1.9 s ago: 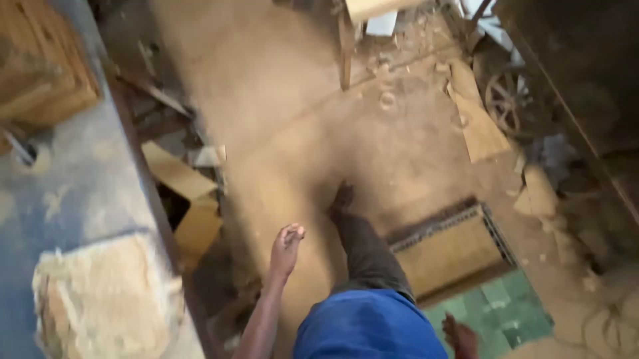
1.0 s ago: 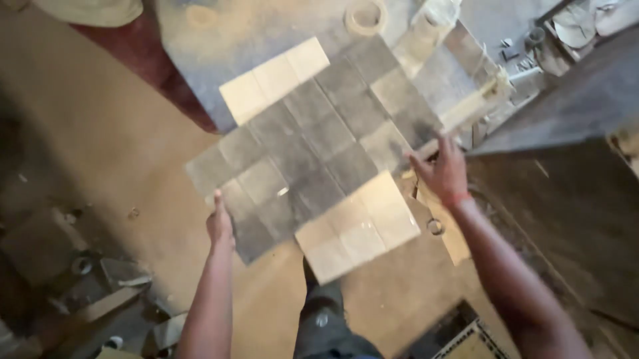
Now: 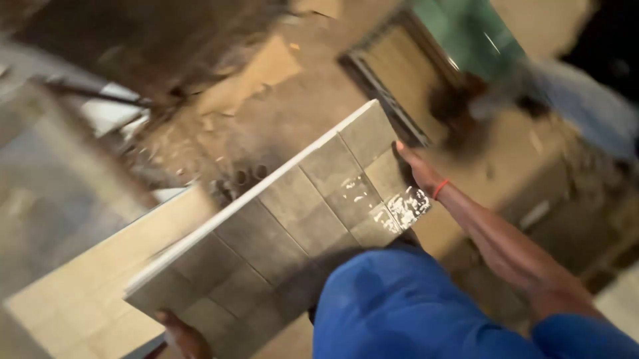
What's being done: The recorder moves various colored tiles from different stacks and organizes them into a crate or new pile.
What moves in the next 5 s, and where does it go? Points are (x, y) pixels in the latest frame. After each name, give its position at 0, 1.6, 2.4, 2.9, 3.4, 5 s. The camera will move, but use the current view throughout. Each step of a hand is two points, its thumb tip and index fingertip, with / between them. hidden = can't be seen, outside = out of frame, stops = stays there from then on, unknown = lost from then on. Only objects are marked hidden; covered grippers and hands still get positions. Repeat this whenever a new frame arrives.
grey checkered tile stack: (280, 244) (329, 199) (364, 65) (370, 73) (360, 67) (396, 20)
left hand: (166, 341)/(183, 331) (228, 279)/(229, 272) (279, 8)/(268, 33) (267, 92)/(267, 95) (252, 90)/(259, 89) (310, 188)/(320, 180)
right hand: (403, 146)/(392, 147) (435, 116)/(418, 123) (467, 51)/(450, 62) (474, 57)/(459, 67) (471, 24)/(454, 28) unknown

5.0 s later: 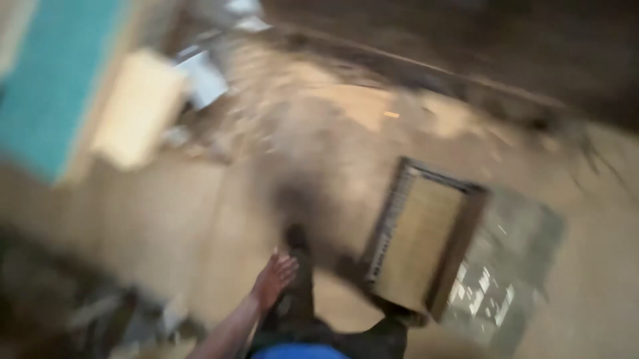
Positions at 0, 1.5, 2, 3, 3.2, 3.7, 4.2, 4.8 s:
teal grid tile stack: (58, 80) (126, 138) (220, 257) (468, 302) (477, 289) (513, 293) (505, 291) (508, 277)
left hand: (270, 256)/(287, 260) (72, 223)/(111, 235) (112, 252)/(133, 252) (446, 186)/(420, 180) (482, 200)/(455, 193) (552, 238)/(525, 223) (495, 206)/(476, 204) (459, 199)/(459, 210)

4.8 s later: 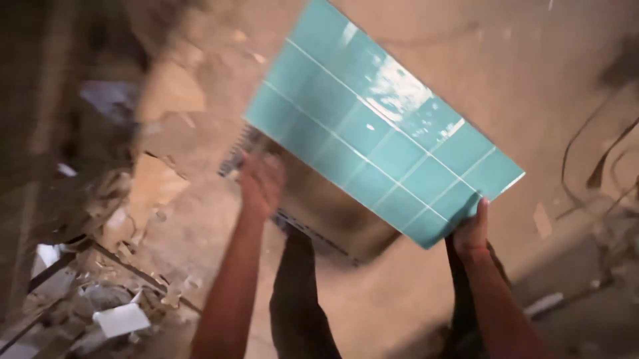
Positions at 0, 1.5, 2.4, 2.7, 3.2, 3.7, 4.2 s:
teal grid tile stack: (371, 130) hidden hidden hidden (380, 93) stops
teal grid tile stack: outside outside outside outside outside outside (312, 353)
left hand: (243, 157)/(262, 158) outside outside outside outside outside (141, 276)/(173, 267)
right hand: (486, 200)/(461, 190) outside outside outside outside outside (507, 296)/(507, 260)

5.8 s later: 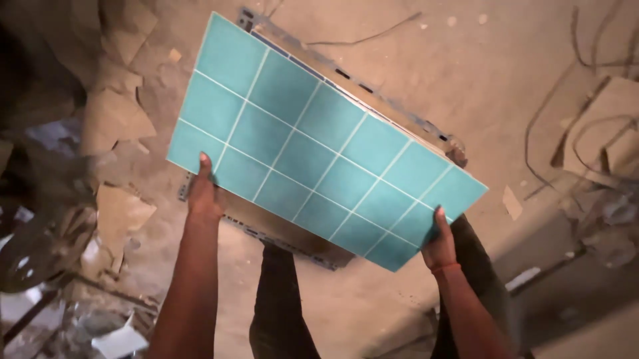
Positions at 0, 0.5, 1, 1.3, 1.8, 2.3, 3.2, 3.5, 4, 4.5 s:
teal grid tile stack: (315, 155) (310, 183) stops
right hand: (441, 210)/(428, 198) (382, 293)/(389, 274) outside outside/(345, 346) outside outside outside outside outside outside/(434, 342)

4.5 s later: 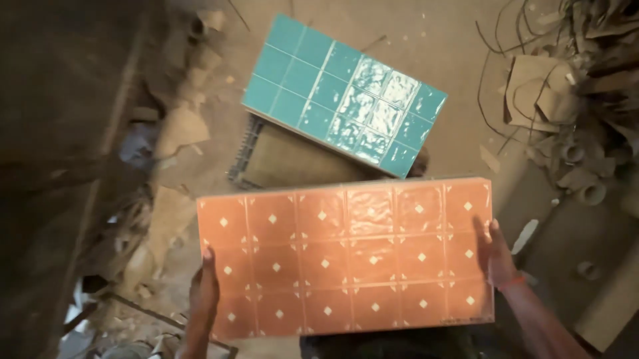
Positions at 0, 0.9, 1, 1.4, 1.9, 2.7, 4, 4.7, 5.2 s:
orange patterned tile stack: (347, 259) (365, 123) (372, 97) (351, 81) (343, 102) stops
black grid tile stack: hidden hidden hidden hidden hidden outside outside outside (317, 286)
left hand: (207, 252)/(213, 261) (276, 80)/(250, 86) (269, 110)/(259, 114) (253, 107)/(261, 100) (281, 187)/(289, 191) outside outside outside (159, 291)/(180, 294)
right hand: (493, 223)/(469, 215) (466, 148)/(463, 147) (467, 144)/(458, 144) (454, 129)/(441, 127) (464, 168)/(452, 170) (336, 258)/(345, 248) outside outside/(364, 337) (474, 237)/(450, 228)

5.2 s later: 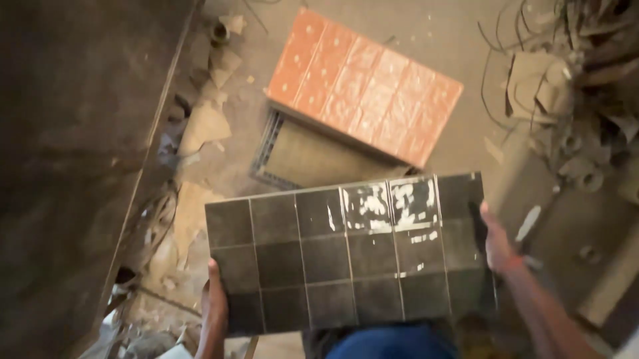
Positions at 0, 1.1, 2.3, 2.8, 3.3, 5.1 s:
black grid tile stack: (349, 254) (386, 117) (368, 90) stops
orange patterned tile stack: hidden hidden hidden outside outside (281, 315)
left hand: (210, 263)/(222, 270) (285, 123)/(276, 129) (255, 267)/(267, 257) outside outside unknown
right hand: (484, 208)/(462, 204) (481, 136)/(468, 139) (426, 195)/(419, 195) (381, 228)/(387, 230) outside (425, 258)/(404, 242)

